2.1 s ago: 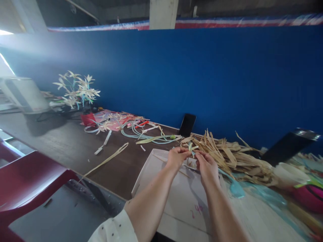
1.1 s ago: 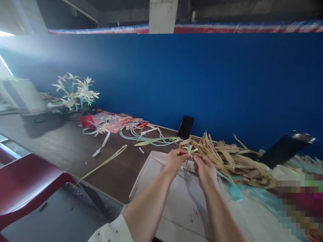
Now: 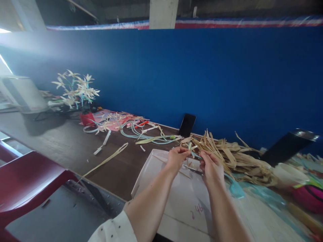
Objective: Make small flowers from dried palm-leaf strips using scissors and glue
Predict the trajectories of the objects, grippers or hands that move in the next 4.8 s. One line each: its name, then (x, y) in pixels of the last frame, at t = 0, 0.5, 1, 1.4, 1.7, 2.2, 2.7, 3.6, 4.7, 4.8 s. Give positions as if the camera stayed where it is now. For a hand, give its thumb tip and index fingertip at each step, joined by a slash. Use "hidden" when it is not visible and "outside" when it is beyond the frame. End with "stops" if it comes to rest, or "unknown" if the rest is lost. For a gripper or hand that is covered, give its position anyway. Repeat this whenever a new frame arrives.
right hand: (201, 152)/(201, 151) (200, 154)/(202, 159) (201, 159)/(203, 164) (200, 161)/(202, 168) (198, 165)/(198, 168) (196, 165)/(196, 167) (194, 164)/(194, 167) (199, 153)/(198, 154) (199, 159)/(197, 156) (199, 162)/(196, 161)

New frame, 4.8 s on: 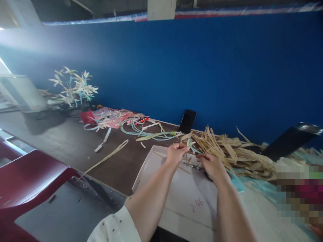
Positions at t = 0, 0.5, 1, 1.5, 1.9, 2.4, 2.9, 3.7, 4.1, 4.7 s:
left hand: (190, 148)/(187, 148) (191, 148)/(188, 148) (190, 148)/(188, 148) (191, 147)/(188, 148) (191, 147)/(188, 148) (196, 150)/(192, 150) (197, 151)/(193, 151) (194, 148)/(190, 149) stops
right hand: (200, 158)/(197, 157) (195, 160)/(196, 163) (198, 154)/(198, 157) (202, 151)/(207, 153) (201, 149)/(204, 150) (203, 148)/(206, 147) (202, 148)/(204, 147) (197, 148)/(198, 148) (200, 146)/(201, 147) (201, 147)/(200, 148)

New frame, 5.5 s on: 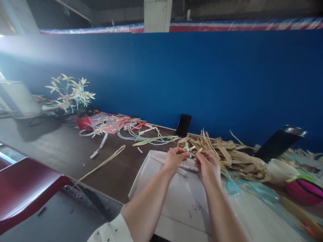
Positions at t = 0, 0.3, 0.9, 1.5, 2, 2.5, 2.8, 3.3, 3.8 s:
right hand: (196, 151)/(200, 151) (196, 153)/(195, 150) (193, 152)/(191, 151) (193, 152)/(191, 152) (193, 152)/(192, 153) (193, 152)/(191, 153) (201, 151)/(196, 148) (195, 151)/(197, 150) (195, 151)/(196, 151)

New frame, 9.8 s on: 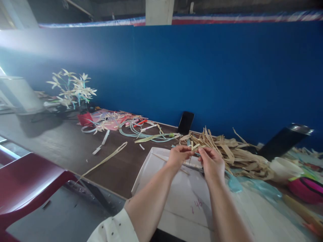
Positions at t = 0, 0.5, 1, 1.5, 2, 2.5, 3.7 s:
right hand: (200, 147)/(200, 149) (200, 147)/(199, 149) (199, 147)/(199, 149) (199, 147)/(199, 149) (199, 147)/(198, 149) (209, 146)/(209, 146) (197, 148)/(196, 151)

